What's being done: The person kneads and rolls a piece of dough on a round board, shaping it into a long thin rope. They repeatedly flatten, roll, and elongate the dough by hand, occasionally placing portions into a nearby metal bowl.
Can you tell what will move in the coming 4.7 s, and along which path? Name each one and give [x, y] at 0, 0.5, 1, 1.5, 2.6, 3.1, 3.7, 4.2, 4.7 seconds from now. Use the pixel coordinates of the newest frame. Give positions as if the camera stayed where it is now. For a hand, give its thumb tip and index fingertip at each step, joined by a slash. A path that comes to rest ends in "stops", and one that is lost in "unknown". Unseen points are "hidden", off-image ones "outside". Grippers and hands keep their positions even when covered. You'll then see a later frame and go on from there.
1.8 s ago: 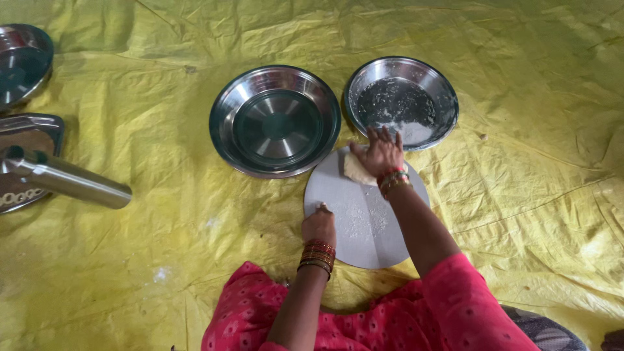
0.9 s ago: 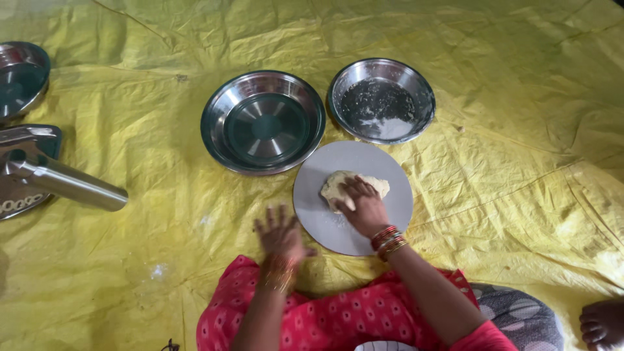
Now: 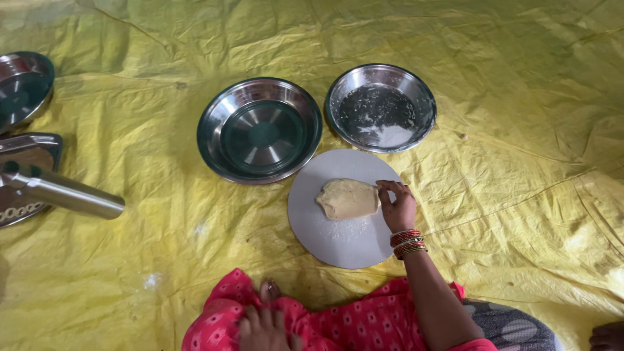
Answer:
large dough lump: [348, 199] [355, 201] [339, 215] [341, 223] [352, 226] [352, 223] [354, 199] [346, 183] [342, 186]
left hand: [294, 329]/[272, 305] [359, 177]/[345, 155] [360, 211]/[350, 189] [370, 244]/[357, 212] [352, 210]/[341, 216] [347, 185]/[340, 204] [364, 204]/[345, 184] [340, 200]/[338, 189] [323, 202]/[306, 186]
right hand: [382, 189]/[379, 182] [377, 171]/[381, 164] [362, 202]/[356, 195] [365, 213]/[362, 203] [356, 212]/[358, 211] [357, 190]/[360, 200] [363, 206]/[367, 193] [363, 196]/[361, 194] [338, 184]/[349, 162]

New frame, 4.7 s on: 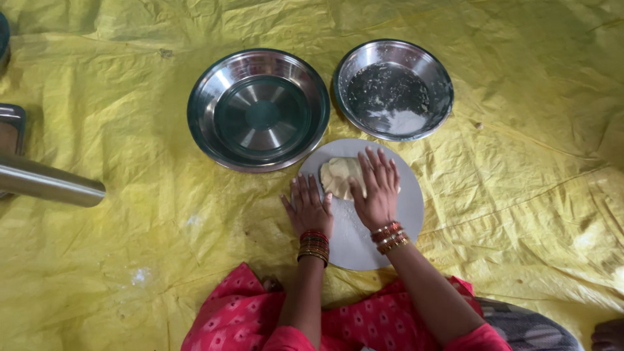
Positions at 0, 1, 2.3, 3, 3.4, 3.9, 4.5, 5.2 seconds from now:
large dough lump: [351, 178] [357, 180] [365, 217] [369, 224] [363, 224] [358, 226] [348, 180] [344, 204]
left hand: [329, 194]/[310, 176] [321, 194]/[305, 175] [372, 206]/[357, 195] [361, 188]/[352, 199] [353, 184]/[352, 189] [293, 203]/[313, 195] [313, 191]/[313, 192] [350, 197]/[319, 167]
right hand: [349, 179]/[362, 154] [333, 172]/[362, 143] [378, 199]/[366, 192] [372, 191]/[377, 202] [372, 187]/[369, 195] [365, 236]/[375, 191] [335, 142]/[360, 117] [342, 193]/[358, 173]

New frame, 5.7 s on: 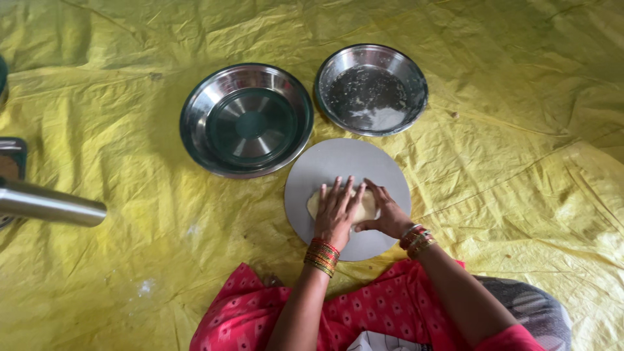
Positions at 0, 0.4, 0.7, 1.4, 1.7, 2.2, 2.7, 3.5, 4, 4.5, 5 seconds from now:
large dough lump: [343, 205] [349, 200] [349, 200] [353, 197] [349, 192] [327, 204] [332, 193] [342, 103] [410, 130] stops
smaller dough piece: hidden hidden [371, 211] [390, 181] stops
steel bowl with flour: [371, 90] [371, 90] [371, 90] [371, 90] [371, 90] [371, 90] [371, 90] [371, 90] [386, 100] [437, 136] [448, 151]
left hand: [349, 216]/[363, 180] [356, 228]/[358, 181] [353, 214]/[356, 188] [369, 230]/[357, 179] [371, 208]/[355, 174] [271, 184]/[271, 170] [299, 184]/[293, 179] [325, 182]/[304, 174] [329, 183]/[308, 174] [329, 183]/[308, 172] [334, 179]/[322, 170]
right hand: [356, 232]/[367, 180] [352, 226]/[359, 185] [359, 217]/[363, 197] [383, 206]/[383, 181] [394, 179]/[399, 169] [326, 233]/[329, 193] [327, 196]/[336, 178] [339, 114]/[354, 89] [410, 150]/[410, 146] [405, 175]/[414, 179] [439, 148]/[452, 164]

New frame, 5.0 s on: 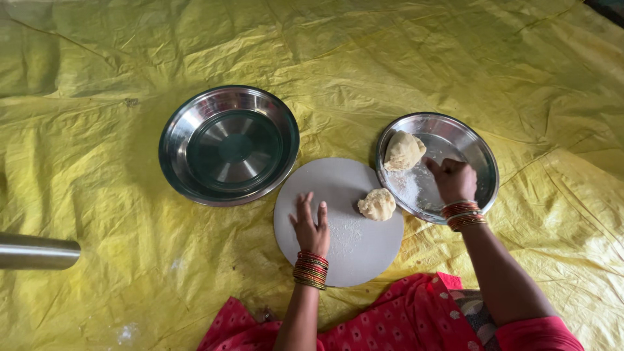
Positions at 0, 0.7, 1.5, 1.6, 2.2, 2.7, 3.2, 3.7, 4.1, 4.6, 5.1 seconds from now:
smaller dough piece: [377, 205] [347, 201] [339, 192] [341, 199] [348, 238] [343, 215] [329, 165] [329, 199] [342, 230] [340, 219] [341, 198]
left hand: [323, 204]/[310, 193] [302, 208]/[273, 200] [301, 207]/[276, 195] [300, 206]/[276, 195] [300, 209]/[278, 196] [300, 209]/[279, 196] [303, 208]/[280, 195] [300, 210]/[277, 196] [308, 212]/[277, 195] [370, 207]/[341, 182] [357, 166]/[342, 139]
right hand: [426, 165]/[439, 180] [323, 214]/[324, 176] [315, 173]/[342, 146] [318, 192]/[343, 163] [328, 284]/[345, 241] [317, 238]/[339, 203] [301, 129]/[325, 103] [317, 196]/[331, 167] [362, 235]/[361, 231] [385, 206]/[376, 220] [378, 207]/[377, 220]

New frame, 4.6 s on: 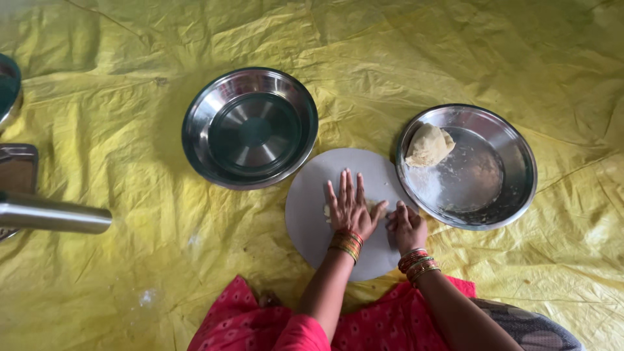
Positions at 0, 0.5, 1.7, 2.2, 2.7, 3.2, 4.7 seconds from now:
smaller dough piece: [353, 210] [357, 187] [358, 214] [346, 206] [340, 191] [341, 219] [340, 224]
left hand: [385, 200]/[357, 172] [376, 156]/[361, 127] [369, 235]/[359, 217] [313, 209]/[293, 195] [309, 210]/[288, 195] [291, 211]/[278, 200] [289, 211]/[275, 204]
right hand: [401, 200]/[391, 213] [393, 201]/[391, 214] [412, 198]/[406, 198] [342, 189]/[356, 159] [332, 157]/[354, 133] [337, 226]/[363, 190] [327, 235]/[347, 208]

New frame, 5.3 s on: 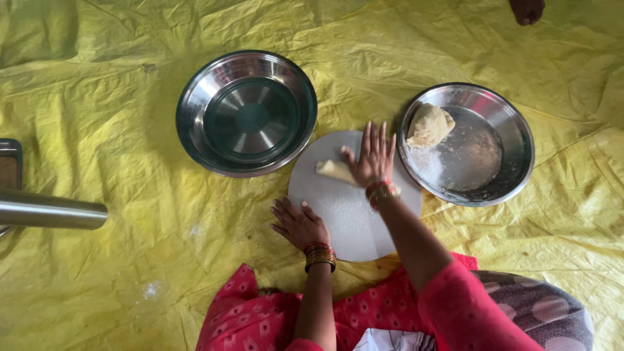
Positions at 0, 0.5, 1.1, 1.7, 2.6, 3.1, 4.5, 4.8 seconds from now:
smaller dough piece: [355, 177] [352, 201] [349, 195] [346, 185] [346, 212] [328, 190] [339, 215] [339, 191]
left hand: [303, 202]/[282, 196] [301, 205]/[283, 197] [299, 204]/[281, 195] [298, 207]/[281, 198] [301, 216]/[281, 199] [294, 211]/[278, 197] [314, 205]/[295, 188] [314, 202]/[298, 188]
right hand: [342, 147]/[369, 121] [334, 202]/[361, 173] [323, 202]/[350, 165] [349, 172]/[371, 148] [334, 225]/[341, 184] [314, 172]/[311, 148] [332, 231]/[350, 196] [331, 171]/[353, 143]

